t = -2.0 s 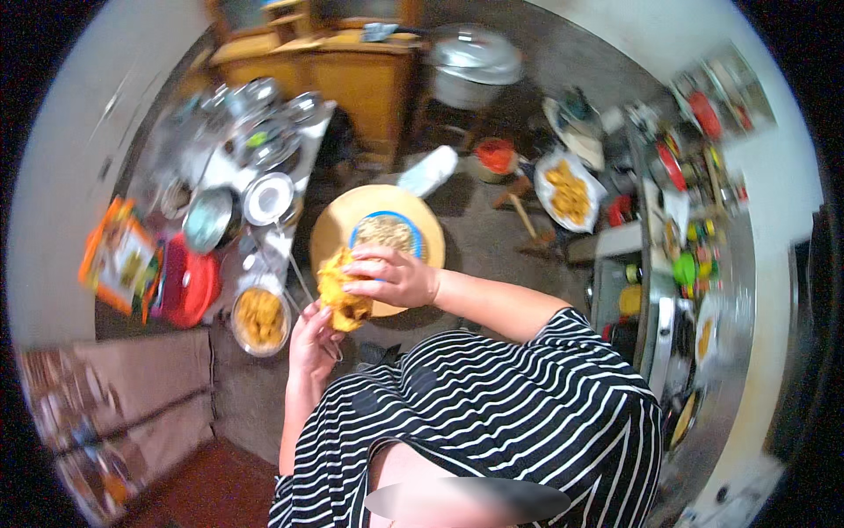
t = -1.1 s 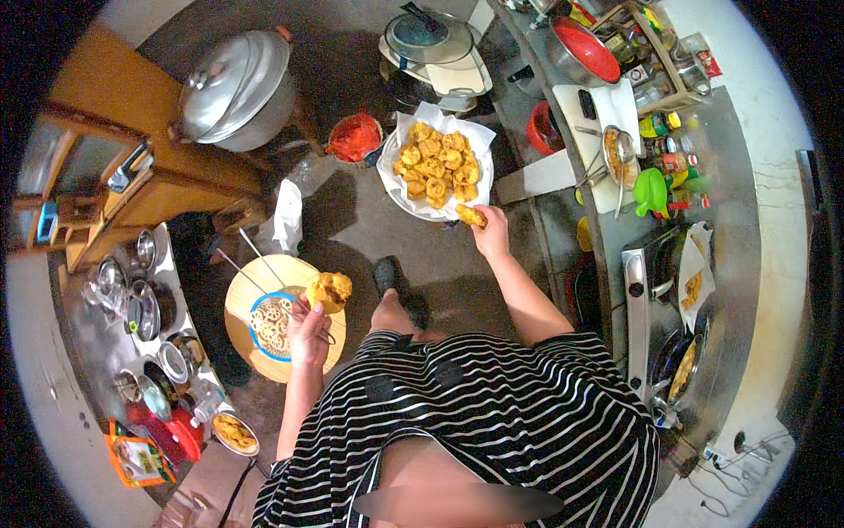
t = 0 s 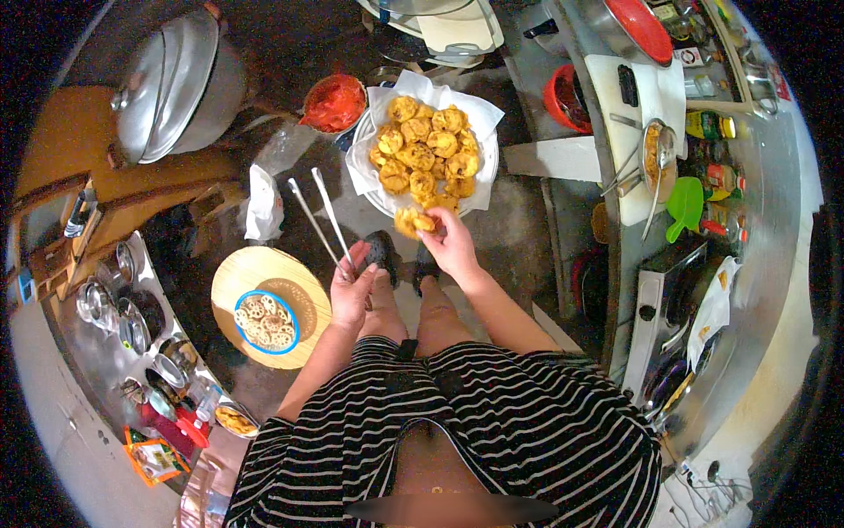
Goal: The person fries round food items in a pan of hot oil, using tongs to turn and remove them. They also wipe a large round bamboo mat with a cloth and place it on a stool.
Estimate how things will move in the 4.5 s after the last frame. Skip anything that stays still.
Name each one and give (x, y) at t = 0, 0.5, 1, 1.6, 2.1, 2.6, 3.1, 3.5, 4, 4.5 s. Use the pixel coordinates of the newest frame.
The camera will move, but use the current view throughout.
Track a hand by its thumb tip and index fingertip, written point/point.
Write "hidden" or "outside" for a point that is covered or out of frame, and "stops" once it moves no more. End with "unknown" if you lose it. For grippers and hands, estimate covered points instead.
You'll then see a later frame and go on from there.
metal tongs: (327, 230) (299, 256) (364, 238) (506, 335) (639, 432) (663, 434) (654, 402) (661, 399) (660, 409) (655, 404)
left hand: (374, 268)/(362, 247) (342, 288)/(340, 274) (389, 270)/(402, 288) (491, 359)/(492, 353) (634, 443)/(626, 436) (646, 437)/(649, 427) (653, 375)/(649, 365) (627, 376)/(622, 366) (629, 379)/(624, 371) (630, 382)/(627, 375)
right hand: (420, 233)/(427, 215) (429, 237)/(431, 218) (441, 318)/(444, 305) (536, 445)/(539, 438) (599, 468)/(615, 457) (640, 448)/(640, 443) (643, 421)/(635, 421) (653, 416)/(655, 413) (650, 422)/(651, 422) (648, 418)/(645, 415)

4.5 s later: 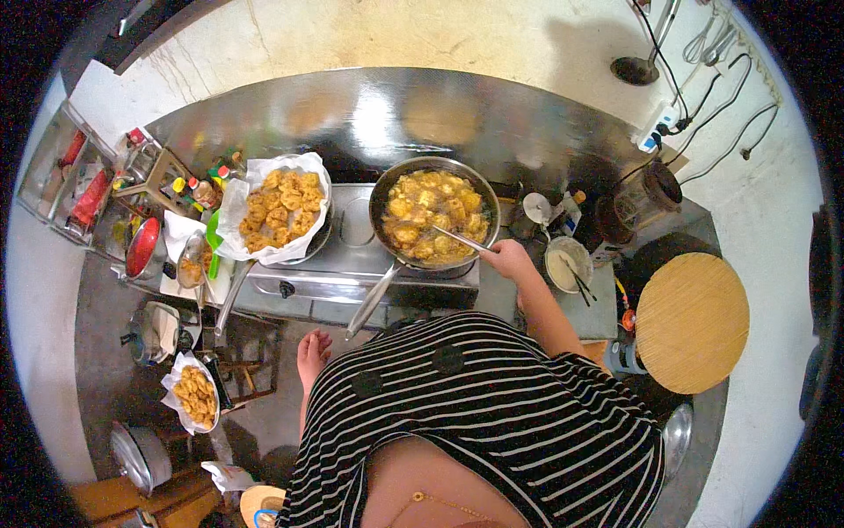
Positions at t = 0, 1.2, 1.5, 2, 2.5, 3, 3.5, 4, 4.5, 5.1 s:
metal tongs: (464, 242) (461, 229) (449, 224) (443, 238) (495, 308) (429, 314) (407, 318) (424, 337) (436, 328) (438, 329)
long-handled metal skimmer spoon: (202, 271) (202, 271) (202, 271) (202, 271) (213, 267) (202, 275) (181, 270) (185, 273) (173, 282) (182, 283)
left hand: (311, 336)/(318, 332) (304, 340)/(310, 334) (262, 363)/(262, 358) (231, 376)/(233, 373) (227, 300)/(238, 302) (216, 302)/(222, 303) (182, 305)/(188, 310) (179, 307)/(180, 311) (167, 320)/(166, 321) (175, 320)/(174, 323)
right hand: (483, 257)/(492, 254) (485, 255)/(499, 252) (466, 267)/(466, 273) (455, 288)/(454, 296) (482, 343)/(482, 341) (418, 350)/(419, 358) (397, 359)/(398, 367) (405, 373)/(410, 377) (416, 370)/(421, 375) (419, 369)/(423, 375)

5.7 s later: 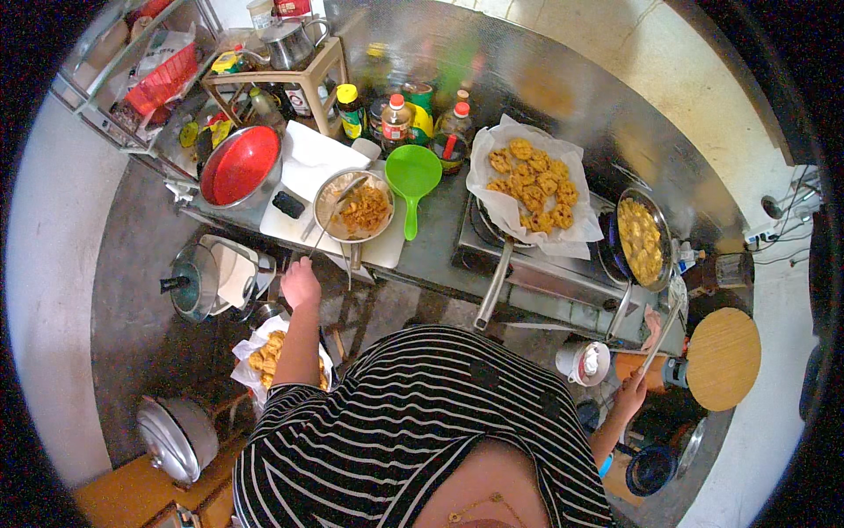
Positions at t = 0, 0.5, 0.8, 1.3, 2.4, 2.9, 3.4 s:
long-handled metal skimmer spoon: (327, 222) (322, 230) (322, 239) (318, 220) (340, 223) (328, 228) (347, 237)
left hand: (307, 268)/(305, 268) (302, 285)/(299, 287) (307, 293)/(303, 299) (302, 270)/(300, 274) (319, 265)/(315, 264) (313, 275)/(312, 276) (331, 270)/(336, 278)

